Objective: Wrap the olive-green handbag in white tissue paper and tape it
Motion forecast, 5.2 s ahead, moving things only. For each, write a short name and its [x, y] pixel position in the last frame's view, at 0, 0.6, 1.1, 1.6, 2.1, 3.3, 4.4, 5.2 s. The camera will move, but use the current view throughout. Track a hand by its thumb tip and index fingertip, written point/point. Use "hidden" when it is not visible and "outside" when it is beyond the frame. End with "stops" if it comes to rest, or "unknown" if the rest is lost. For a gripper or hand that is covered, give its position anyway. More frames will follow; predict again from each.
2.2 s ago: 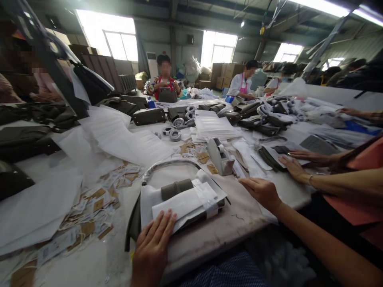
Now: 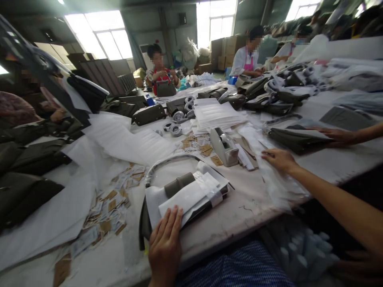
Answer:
olive-green handbag with white tissue wrapping: [184, 199] [181, 200] [181, 201] [177, 198] [167, 193] [175, 191] [192, 210] [190, 210]
left hand: [168, 231]/[180, 213] [169, 229]/[179, 213] [169, 229]/[178, 212] [170, 228]/[176, 210] [170, 224]/[162, 211] [162, 227]/[159, 213] [175, 241]/[184, 227] [177, 240]/[184, 225]
right hand: [260, 156]/[260, 154] [264, 149]/[263, 151] [236, 216]/[233, 217] [203, 216]/[204, 218] [197, 210]/[194, 209] [195, 179]/[192, 179] unknown

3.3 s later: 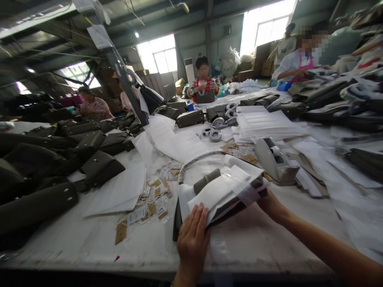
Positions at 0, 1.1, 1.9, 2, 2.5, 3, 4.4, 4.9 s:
olive-green handbag with white tissue wrapping: [220, 194] [240, 219] [240, 219] [242, 218] [244, 220] [236, 222] [244, 219] [244, 217]
strip of clear tape: outside outside outside outside outside outside outside [219, 284]
left hand: [207, 225]/[206, 210] [220, 243]/[231, 234] [222, 244]/[231, 231] [221, 244]/[230, 231] [221, 245]/[223, 229] [212, 239]/[215, 225] [215, 243]/[221, 226] [214, 242]/[221, 226]

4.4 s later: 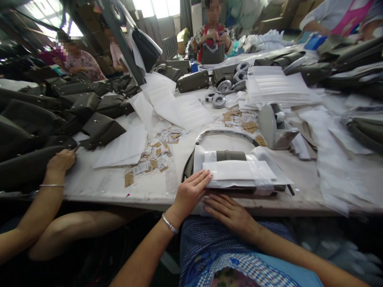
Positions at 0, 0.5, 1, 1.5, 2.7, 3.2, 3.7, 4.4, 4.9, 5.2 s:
strip of clear tape: [202, 209] [207, 209] [207, 212] [207, 212] [209, 215] [210, 195] [208, 173] [211, 171] [211, 180] [212, 180]
left hand: [207, 187]/[214, 175] [206, 186]/[214, 175] [206, 186]/[213, 177] [206, 187]/[213, 178] [205, 187]/[214, 177] [207, 188]/[213, 179] [204, 184]/[208, 176] [204, 183]/[210, 175] [197, 182]/[210, 175] [197, 182]/[210, 175]
right hand: [219, 214]/[206, 209] [215, 217]/[207, 216] [214, 156]/[215, 158] [210, 159]/[207, 160] [218, 221]/[205, 223] [217, 190]/[208, 191] [211, 169]/[211, 171] [213, 166]/[213, 165] [285, 114]/[286, 118] [287, 116]/[282, 116]

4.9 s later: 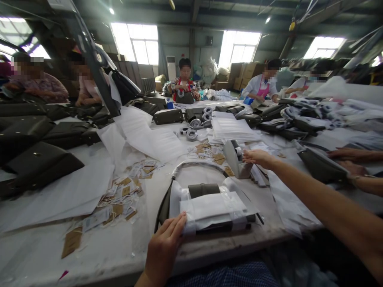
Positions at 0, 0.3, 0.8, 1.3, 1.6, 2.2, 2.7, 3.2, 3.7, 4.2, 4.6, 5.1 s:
strip of clear tape: hidden hidden [247, 158] [249, 172] [257, 172] [216, 211] [187, 220] [184, 208] [185, 192] [185, 198] [185, 197] hidden
left hand: [173, 229]/[187, 217] [174, 229]/[187, 216] [176, 229]/[187, 217] [178, 229]/[188, 217] [179, 230]/[188, 218] [182, 227]/[186, 219] [182, 227]/[184, 219] [181, 229]/[186, 221] [181, 228]/[186, 221] [178, 236]/[189, 217] [175, 250]/[190, 234] [168, 196]/[166, 191]
right hand: [242, 150]/[243, 154] [243, 151]/[240, 151] [254, 163]/[253, 164] [250, 172]/[252, 173] [259, 174]/[260, 175] [218, 216]/[218, 219] [188, 219]/[189, 214] [186, 213]/[188, 199] [183, 183]/[185, 180] [183, 208]/[179, 184] [194, 187]/[191, 180] unknown

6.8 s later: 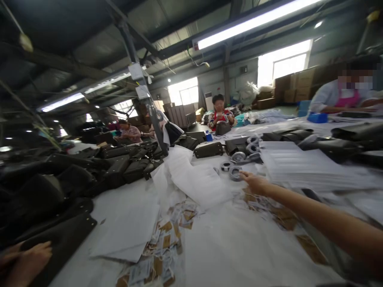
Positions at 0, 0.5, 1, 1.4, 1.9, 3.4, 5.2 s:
coiled strap wrapped in white: [236, 173] [241, 167] outside outside outside outside [240, 242]
right hand: [245, 187]/[237, 177] [242, 170]/[243, 171] unknown

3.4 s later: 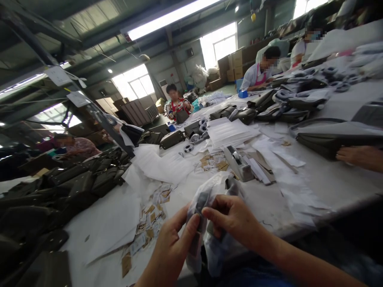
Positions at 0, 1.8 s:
olive-green handbag with white tissue wrapping: [220, 231] [198, 203]
coiled strap wrapped in white: [202, 206] [188, 186]
left hand: [201, 217]/[205, 211] [189, 192]/[189, 185]
right hand: [202, 213]/[211, 219] [257, 159]/[260, 161]

